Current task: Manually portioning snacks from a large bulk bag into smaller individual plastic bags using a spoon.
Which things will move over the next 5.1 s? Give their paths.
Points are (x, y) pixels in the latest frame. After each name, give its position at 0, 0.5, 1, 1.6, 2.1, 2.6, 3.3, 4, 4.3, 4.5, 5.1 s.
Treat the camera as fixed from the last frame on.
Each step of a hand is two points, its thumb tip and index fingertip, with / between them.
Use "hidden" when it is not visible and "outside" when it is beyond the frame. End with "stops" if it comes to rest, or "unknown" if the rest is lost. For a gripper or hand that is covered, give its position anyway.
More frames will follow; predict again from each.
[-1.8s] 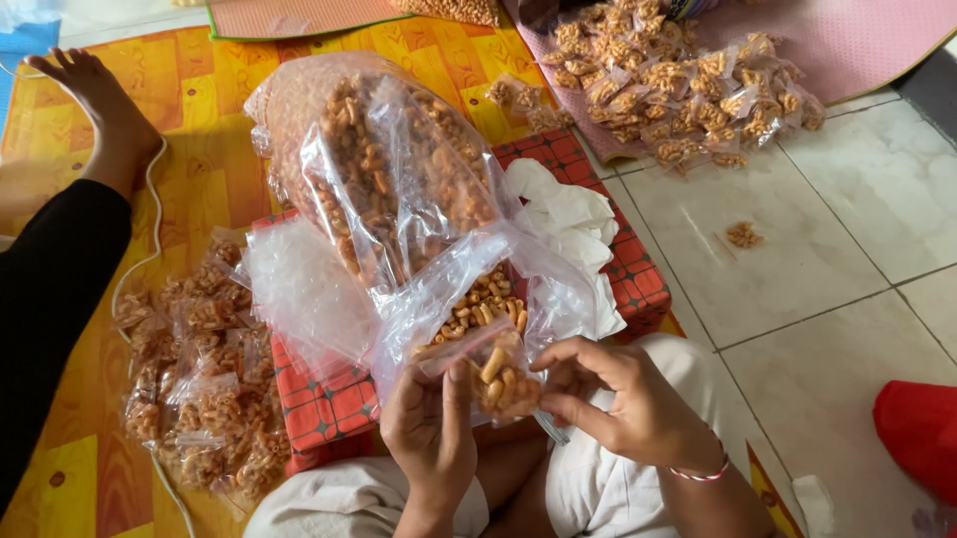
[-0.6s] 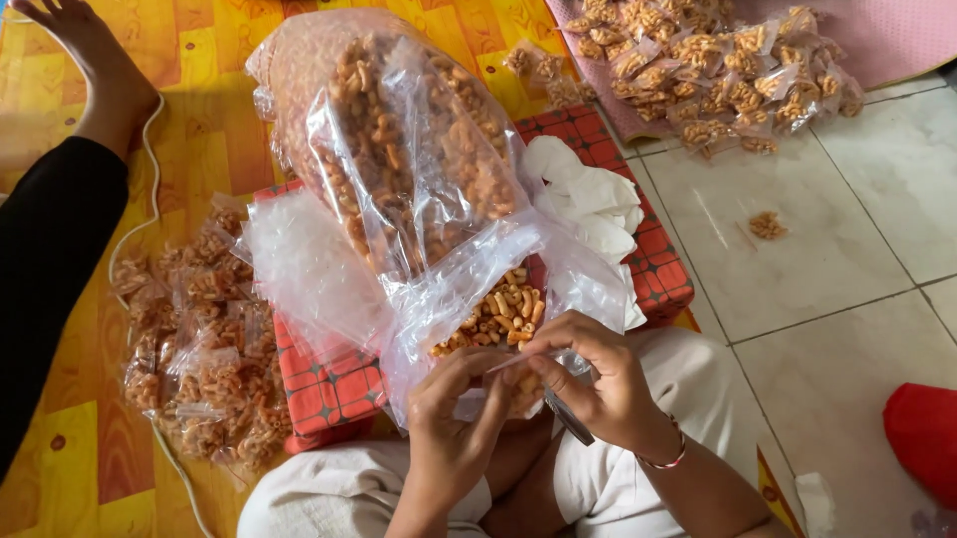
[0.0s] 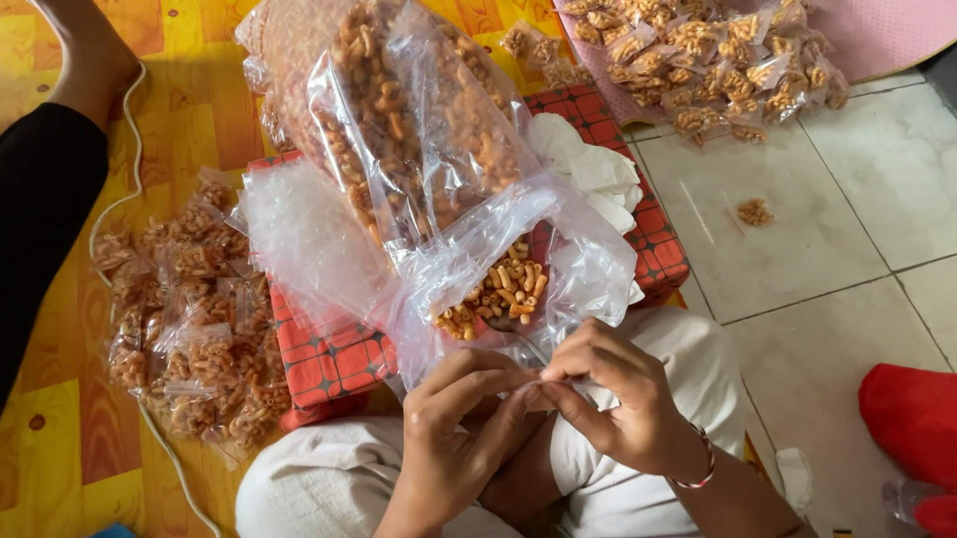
small clear zip bag of snacks: (529, 395) (526, 499) outside (199, 387) hidden hidden hidden hidden hidden hidden hidden
small clear zip bag: hidden hidden hidden hidden (449, 425) (512, 456) (570, 426) (517, 467) (452, 481) (496, 442) (504, 389)
metal spoon: (526, 344) (526, 344) (526, 344) (526, 344) (526, 344) (526, 344) (526, 344) (526, 344) (536, 363) (554, 356) (594, 351)
left hand: (532, 400)/(532, 381) (513, 497)/(513, 494) outside (194, 409)/(154, 396) (427, 456)/(427, 467) (492, 495)/(474, 489) (588, 472)/(566, 452) (549, 484)/(508, 413) (518, 526)/(453, 400) (546, 482)/(505, 395) (522, 412)/(501, 358)
right hand: (544, 392)/(548, 383) (545, 502)/(572, 500) (524, 536)/(541, 536) (544, 476)/(547, 479) (516, 448)/(506, 420) (570, 473)/(560, 435) (619, 437)/(606, 430) (639, 402)/(620, 367) (545, 399)/(543, 372) (572, 388)/(571, 371) (646, 382)/(634, 356)

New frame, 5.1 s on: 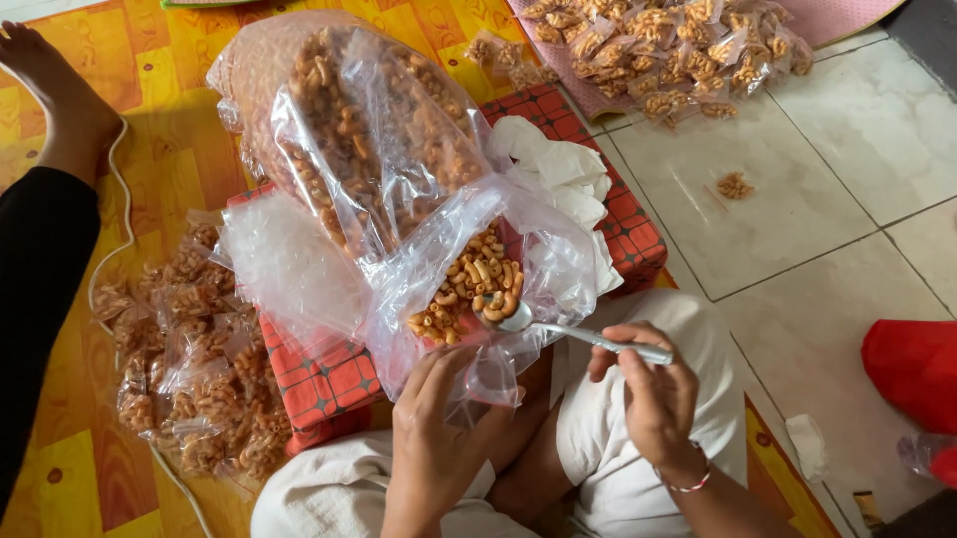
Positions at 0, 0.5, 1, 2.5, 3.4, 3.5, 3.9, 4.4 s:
small clear zip bag: (486, 377) (509, 363) (494, 356) (481, 367) (525, 370) (520, 367) (527, 396) (427, 450)
metal spoon: (576, 333) (610, 328) (568, 387) (607, 311) (571, 383) (594, 379) (591, 392) (542, 348)
left hand: (506, 398)/(478, 348) (540, 374)/(496, 326) (514, 370)/(479, 314) (515, 371)/(463, 329) (552, 372)/(504, 331) (551, 369)/(502, 330) (568, 416)/(524, 360) (497, 477)/(439, 418)
right hand: (626, 357)/(611, 333) (675, 327)/(643, 323) (620, 450)/(598, 428) (673, 321)/(653, 301) (605, 409)/(588, 393) (637, 412)/(617, 396) (632, 399)/(624, 393) (551, 362)/(556, 352)

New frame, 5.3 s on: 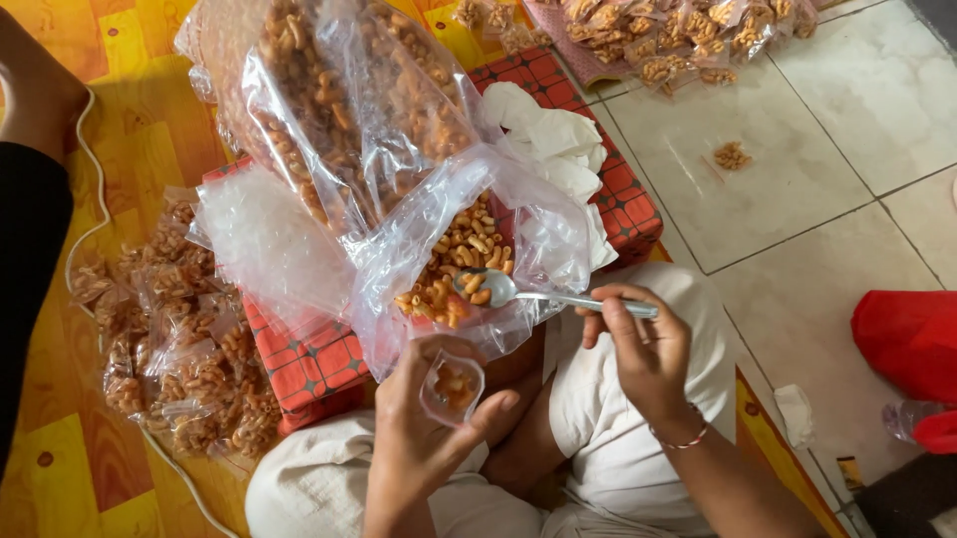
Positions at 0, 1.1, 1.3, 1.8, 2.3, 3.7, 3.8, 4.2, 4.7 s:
small clear zip bag: (452, 387) (426, 384) (413, 397) (424, 387) (495, 349) (474, 332) (482, 324) (498, 329) (464, 354)
metal spoon: (556, 297) (566, 329) (522, 306) (550, 312) (599, 355) (588, 311) (612, 304) (561, 357) (648, 349)
left hand: (514, 398)/(468, 351) (500, 415)/(438, 343) (486, 422)/(435, 354) (499, 403)/(435, 344) (529, 354)/(477, 310) (496, 328)/(457, 295) (493, 321)/(463, 292) (524, 327)/(484, 299) (502, 349)/(463, 316)
right hand: (606, 309)/(595, 297) (575, 348)/(588, 330) (530, 326)/(534, 312) (594, 330)/(586, 315) (658, 363)/(644, 353) (633, 337)/(630, 314) (674, 333)/(668, 309) (593, 382)/(582, 362) (721, 387)/(730, 364)

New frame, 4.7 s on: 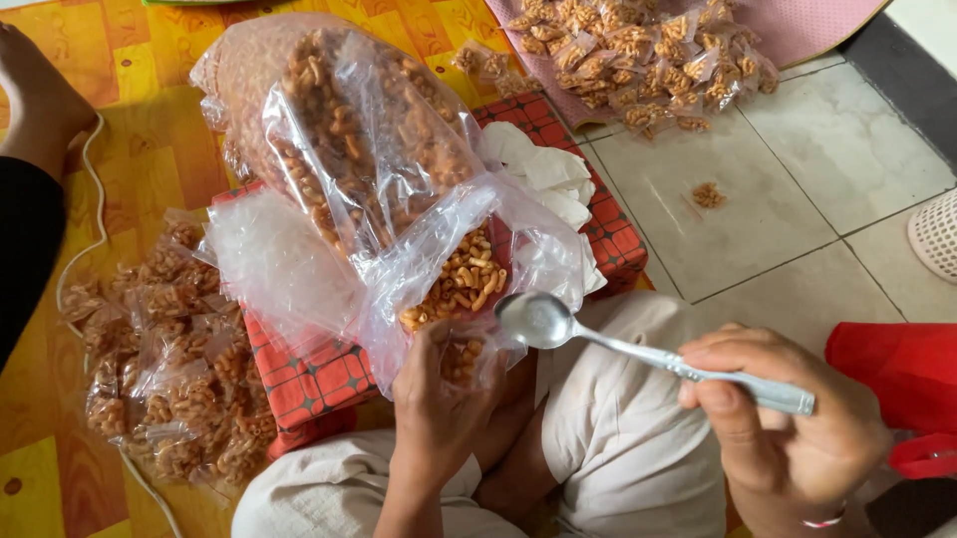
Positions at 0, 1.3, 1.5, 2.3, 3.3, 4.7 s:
small clear zip bag: (465, 362) (421, 403) (441, 390) (472, 351) (455, 350) (471, 377)
metal spoon: (636, 351) (538, 328) (546, 320) (603, 381) (549, 331) (556, 317)
left hand: (499, 358)/(465, 326) (479, 402)/(430, 350) (495, 392)/(445, 350) (510, 353)/(460, 317) (483, 366)/(439, 310) (512, 396)/(464, 333)
right hand: (700, 383)/(706, 362) (573, 348)/(568, 329) (600, 336)/(592, 319) (671, 442)/(675, 416) (591, 350)/(586, 332) (616, 324)/(606, 313)

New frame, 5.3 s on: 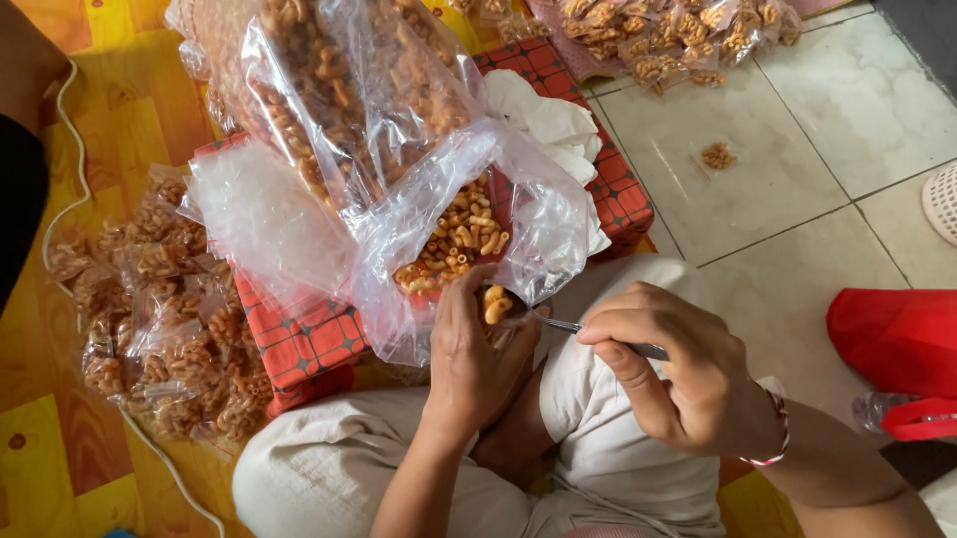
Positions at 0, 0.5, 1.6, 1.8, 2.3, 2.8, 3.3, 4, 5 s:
small clear zip bag: (504, 317) (504, 308) (475, 318) (490, 322) (495, 302) (505, 320) (514, 342) (547, 382) (557, 394)
metal spoon: (565, 324) (626, 327) (571, 312) (527, 329) (503, 310) stops
left hand: (537, 317)/(493, 269) (536, 318)/(488, 268) (477, 350)/(451, 257) (490, 337)/(453, 260) (527, 319)/(500, 254) (505, 298)/(495, 277) (508, 321)/(501, 306) (527, 386)/(517, 379) (538, 394)/(546, 386)
right hand: (597, 346)/(589, 338) (695, 363)/(690, 349) (592, 329)/(598, 310) (519, 342)/(519, 317) (535, 276)/(526, 263) (534, 291)/(532, 273) (528, 313)/(529, 304) (582, 365)/(591, 368) (571, 399)/(568, 380)

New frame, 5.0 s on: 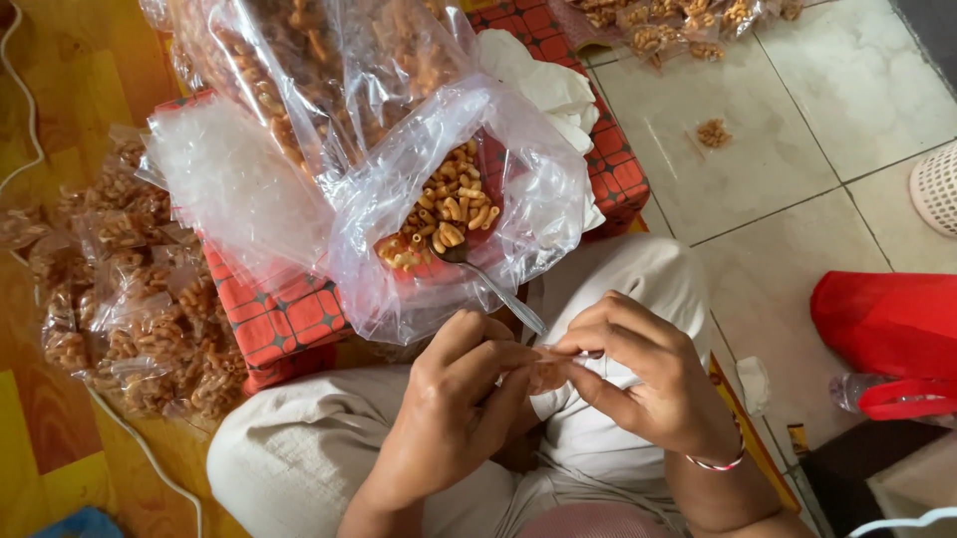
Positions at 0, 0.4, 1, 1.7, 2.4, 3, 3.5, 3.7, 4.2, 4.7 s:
small clear zip bag: (547, 369) (539, 464) (186, 383) (167, 446) stops
small empty clear zip bag: hidden hidden hidden (265, 248) (469, 389) (513, 390) (506, 410) (523, 431) (543, 445) (545, 449)
left hand: (529, 370)/(537, 361) (517, 482)/(502, 487) (132, 415)/(103, 400) (277, 243)/(284, 276) (509, 414)/(486, 350) (521, 432)/(523, 423) (534, 446)/(516, 448) (555, 454)/(501, 388) (578, 468)/(545, 399) (552, 471)/(526, 409)
right hand: (562, 375)/(559, 355) (546, 476)/(572, 462) (589, 375)/(602, 372) (550, 312)/(557, 315) (531, 376)/(536, 328) (518, 439)/(530, 412) (560, 416)/(516, 412) (538, 443)/(530, 428) (562, 437)/(551, 436) (611, 415)/(561, 408)

